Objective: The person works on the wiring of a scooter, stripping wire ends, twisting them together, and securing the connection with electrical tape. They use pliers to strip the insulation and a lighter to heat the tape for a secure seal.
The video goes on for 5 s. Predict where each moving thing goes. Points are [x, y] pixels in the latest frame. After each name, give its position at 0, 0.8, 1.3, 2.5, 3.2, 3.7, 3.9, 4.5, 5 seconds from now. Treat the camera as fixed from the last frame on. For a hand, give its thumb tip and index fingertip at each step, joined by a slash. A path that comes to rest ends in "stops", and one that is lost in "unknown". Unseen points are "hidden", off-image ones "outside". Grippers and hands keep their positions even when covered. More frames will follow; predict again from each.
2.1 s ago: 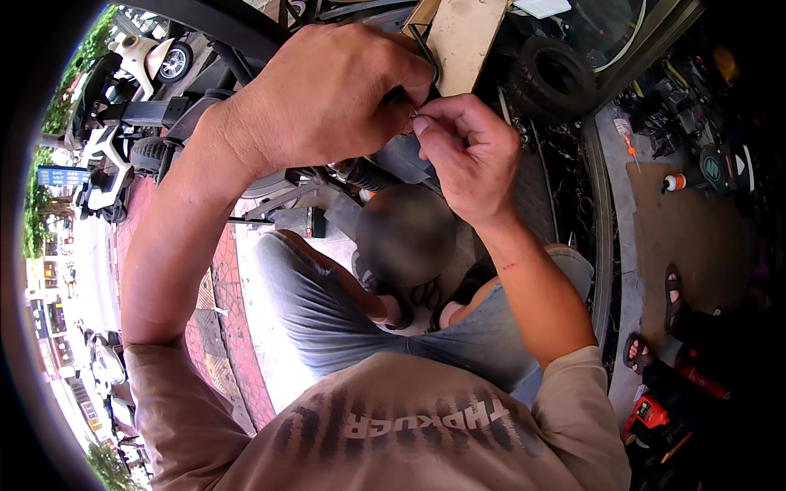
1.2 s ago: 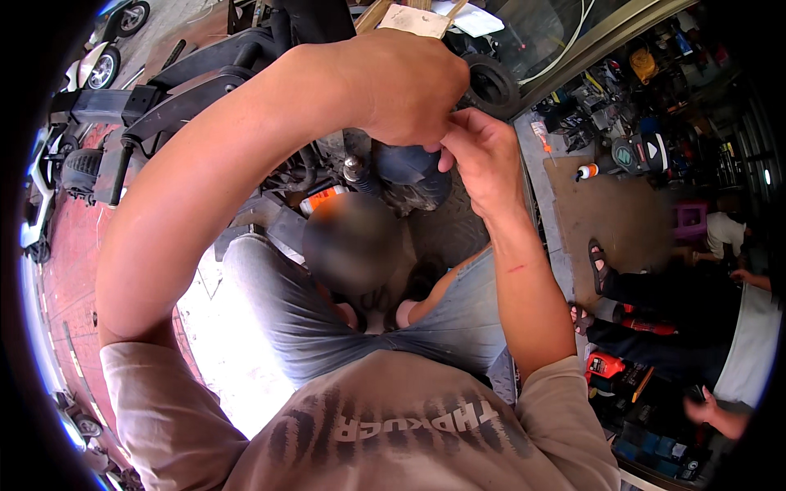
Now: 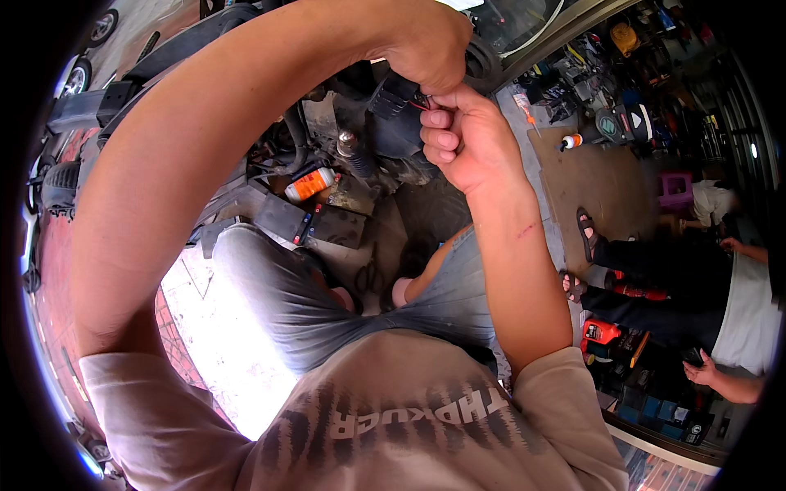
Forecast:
left hand: [426, 85]/[409, 76] [425, 86]/[406, 75] [428, 86]/[417, 75] [426, 94]/[410, 77] [425, 92]/[409, 78] [422, 94]/[413, 87] [421, 96]/[414, 91] [424, 95]/[408, 89] [420, 94]/[406, 91]
right hand: [433, 89]/[432, 97] [434, 107]/[448, 91] [447, 105]/[437, 93] [435, 108]/[432, 104] [429, 105]/[433, 102] [429, 101]/[429, 99] [433, 97]/[426, 101] [430, 111]/[443, 104] [429, 101]/[429, 108]

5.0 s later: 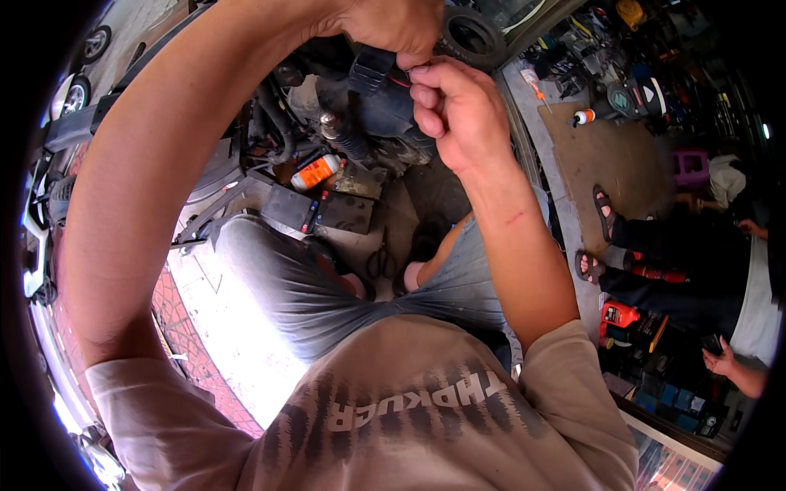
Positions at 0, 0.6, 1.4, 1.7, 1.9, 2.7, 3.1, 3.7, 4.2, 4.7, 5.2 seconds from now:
right hand: [413, 73]/[414, 81] [421, 78]/[431, 71] [416, 78]/[427, 70] [414, 72]/[413, 77] [418, 64]/[406, 81] [411, 64]/[413, 79] [416, 75]/[427, 70] [419, 77]/[427, 76] [416, 66]/[408, 77] [417, 76]/[424, 70] [419, 67]/[415, 81]

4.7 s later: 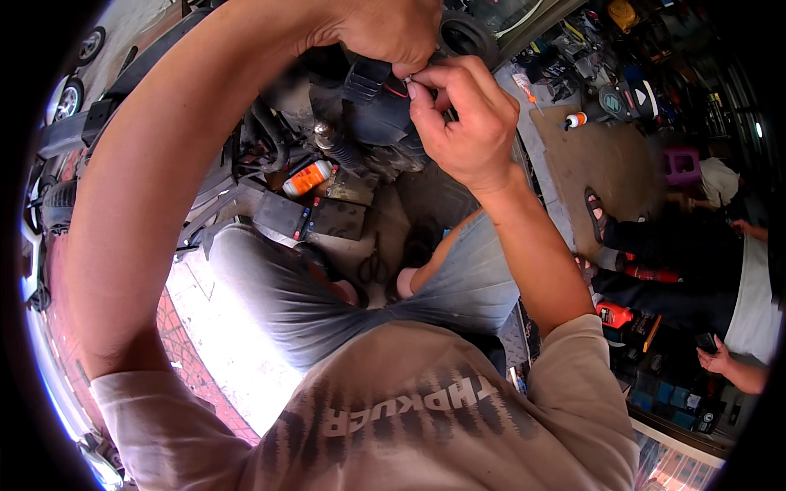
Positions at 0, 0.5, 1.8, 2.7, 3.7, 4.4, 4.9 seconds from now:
small black electrical module with red and black wires: [368, 80] [372, 83] [369, 82] [370, 82] [365, 82] [381, 73] [387, 87]
left hand: [392, 77]/[383, 78] [399, 80]/[388, 79] [392, 84]/[387, 83] [416, 54]/[406, 60] [420, 53]/[401, 58] [366, 79]/[417, 42] [367, 97]/[419, 59]
right hand: [416, 85]/[425, 80] [419, 76]/[415, 90] [418, 85]/[427, 86] [411, 94]/[396, 76] [403, 93]/[390, 83] [388, 90]/[396, 80] [394, 91]/[391, 86]

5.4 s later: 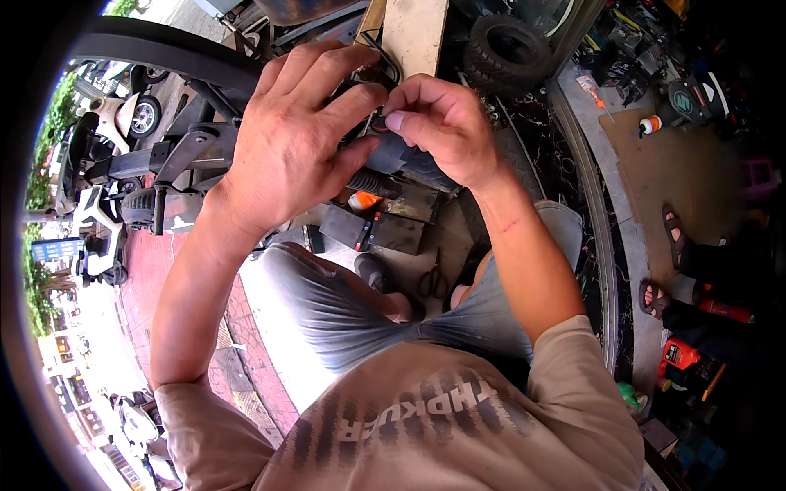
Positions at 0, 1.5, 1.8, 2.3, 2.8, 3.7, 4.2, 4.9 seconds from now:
small black electrical module with red and black wires: [368, 123] [356, 119] [354, 123] [357, 117] [322, 116] [310, 118] [304, 115] [300, 109]
left hand: [354, 139]/[378, 93] [357, 128]/[355, 96] [348, 131]/[360, 101] [348, 112]/[363, 95] [330, 108]/[335, 99] [319, 106]/[321, 98] stops
right hand: [388, 119]/[383, 114] [390, 125]/[381, 112] [381, 125]/[375, 112] [376, 125]/[365, 107] [354, 120]/[351, 109] [342, 123]/[355, 110] [334, 123]/[350, 111] [338, 118]/[348, 109]

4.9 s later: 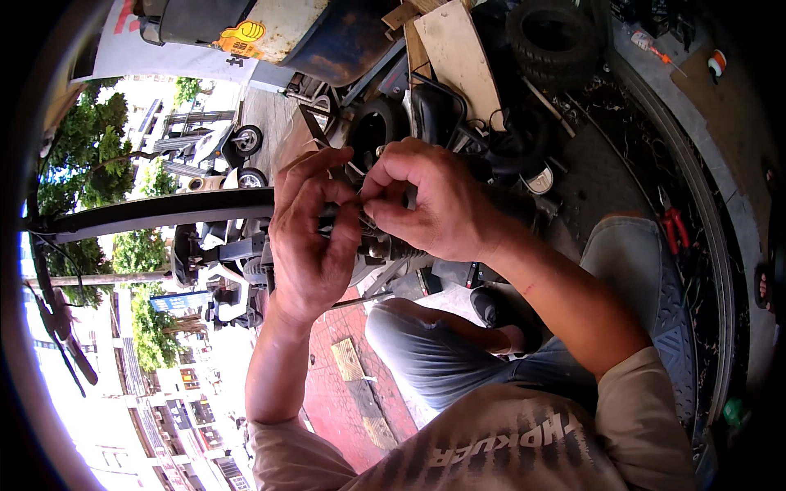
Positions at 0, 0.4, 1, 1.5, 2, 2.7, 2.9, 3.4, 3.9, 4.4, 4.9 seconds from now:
small black electrical module with red and black wires: [336, 214] [339, 212] [340, 209] [343, 210] [349, 206] [359, 211] [359, 214] [358, 216] [357, 216] [343, 212] [338, 214]
left hand: [349, 204]/[348, 201] [351, 204]/[352, 198] [350, 203]/[351, 193] [358, 207]/[360, 197] [355, 204]/[358, 197] [359, 205]/[366, 200] [355, 205]/[363, 202] [353, 198]/[362, 195] [354, 200]/[363, 198] [350, 203]/[352, 198] [350, 208]/[353, 197]

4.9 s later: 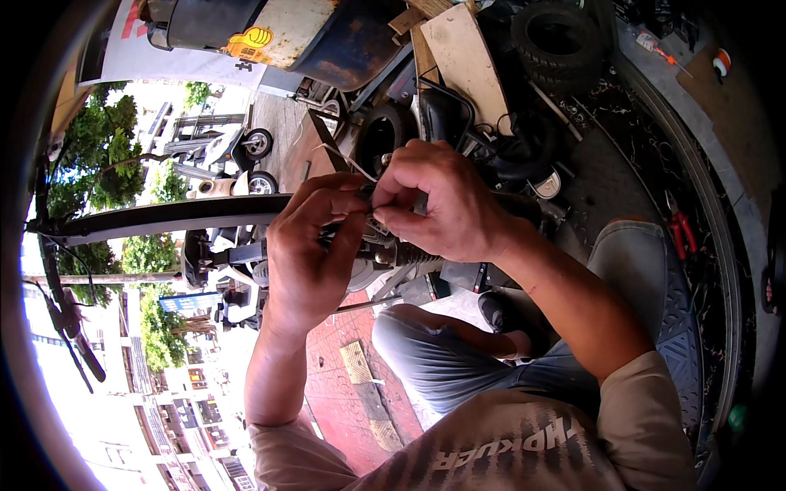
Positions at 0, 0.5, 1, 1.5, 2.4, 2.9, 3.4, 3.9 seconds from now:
small black electrical module with red and black wires: [344, 222] [347, 221] [369, 213] [376, 219] [391, 221] [390, 222] [385, 227] [382, 228]
left hand: [356, 217]/[358, 205] [361, 216]/[362, 204] [370, 222]/[369, 195] [373, 211]/[377, 200] [392, 210]/[386, 198] [393, 207]/[386, 207] [398, 212]/[386, 213] [394, 213]/[385, 210]
right hand: [385, 212]/[394, 205] [392, 213]/[398, 207] [406, 210]/[401, 202] [407, 203]/[406, 195] [411, 200]/[409, 192] [412, 201]/[412, 194] [416, 206]/[409, 195] [411, 208]/[409, 201]

